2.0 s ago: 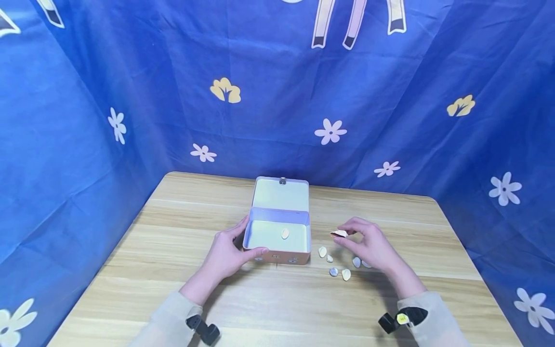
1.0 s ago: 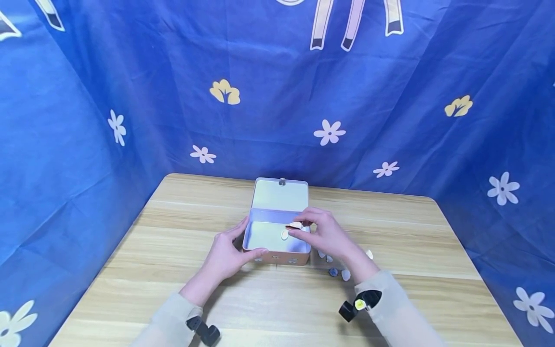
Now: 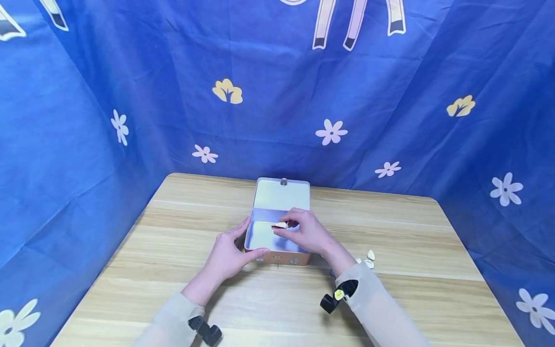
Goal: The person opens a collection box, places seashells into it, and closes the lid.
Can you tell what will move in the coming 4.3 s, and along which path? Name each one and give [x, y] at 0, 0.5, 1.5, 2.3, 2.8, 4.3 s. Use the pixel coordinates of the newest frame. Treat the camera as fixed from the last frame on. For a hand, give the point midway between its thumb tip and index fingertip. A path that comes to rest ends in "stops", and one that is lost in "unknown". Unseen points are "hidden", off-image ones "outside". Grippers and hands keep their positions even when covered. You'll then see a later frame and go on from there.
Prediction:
long spiral seashell: [280, 226] [277, 227] hidden [271, 242] stops
right hand: [261, 229] [259, 231] [267, 227] [306, 231] [315, 244] [309, 247]

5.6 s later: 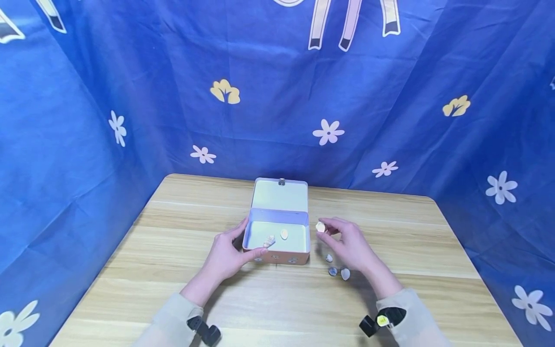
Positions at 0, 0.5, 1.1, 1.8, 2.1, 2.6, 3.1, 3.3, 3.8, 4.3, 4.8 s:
round white seashell: [320, 227] [305, 223] [288, 226] [278, 229] hidden hidden hidden hidden hidden hidden hidden
right hand: [304, 228] [288, 225] [270, 228] [261, 231] [261, 231] [272, 230] [298, 231] [308, 232] [331, 236] [346, 239] [355, 245]

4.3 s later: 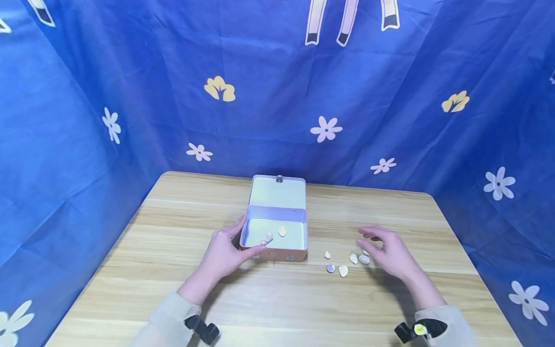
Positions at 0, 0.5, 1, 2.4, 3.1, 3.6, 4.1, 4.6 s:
cream oval seashell: [366, 252] [366, 252] [366, 250] [366, 248] [363, 237] [351, 232] [335, 226] [317, 220]
right hand: [344, 237] [353, 242] [352, 246] [349, 250] [345, 238] [333, 233] [317, 226] [299, 221]

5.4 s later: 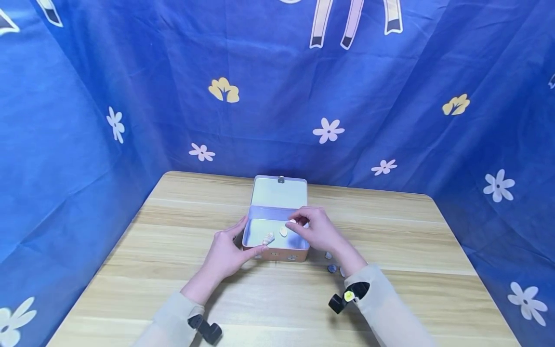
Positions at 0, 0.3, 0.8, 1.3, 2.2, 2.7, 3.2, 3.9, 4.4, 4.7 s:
cream oval seashell: [292, 222] [286, 225] [280, 228] hidden hidden hidden hidden hidden hidden hidden
small white seashell: [329, 255] [329, 255] [329, 255] [329, 255] [329, 255] [329, 255] [329, 254] [330, 253] [332, 242] [331, 235]
right hand: [272, 224] [266, 228] [262, 230] [266, 229] [304, 233] [316, 245] [314, 254] [313, 256] [316, 244] [315, 237]

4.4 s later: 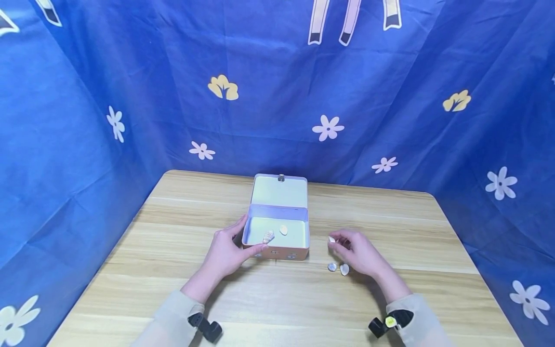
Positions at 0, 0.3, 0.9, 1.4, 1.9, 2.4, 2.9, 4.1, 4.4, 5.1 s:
small white seashell: [331, 240] [330, 233] [317, 222] [298, 219] [287, 220] [280, 223] hidden [281, 239] stops
right hand: [315, 242] [314, 236] [299, 224] [280, 222] [270, 223] [263, 225] [262, 226] [310, 239] [314, 252] [315, 265]

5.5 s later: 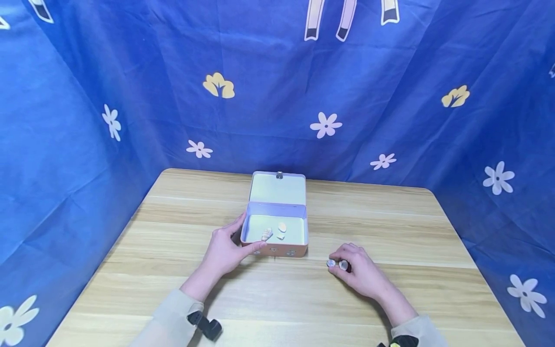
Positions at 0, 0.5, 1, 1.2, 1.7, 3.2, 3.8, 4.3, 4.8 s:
blue-grey round seashell: [331, 263] [331, 262] [332, 253] [334, 247] [330, 234] [288, 224] [281, 224] hidden hidden
right hand: [315, 266] [315, 266] [316, 255] [316, 248] [312, 236] [269, 226] [264, 226] [270, 225] [293, 231]

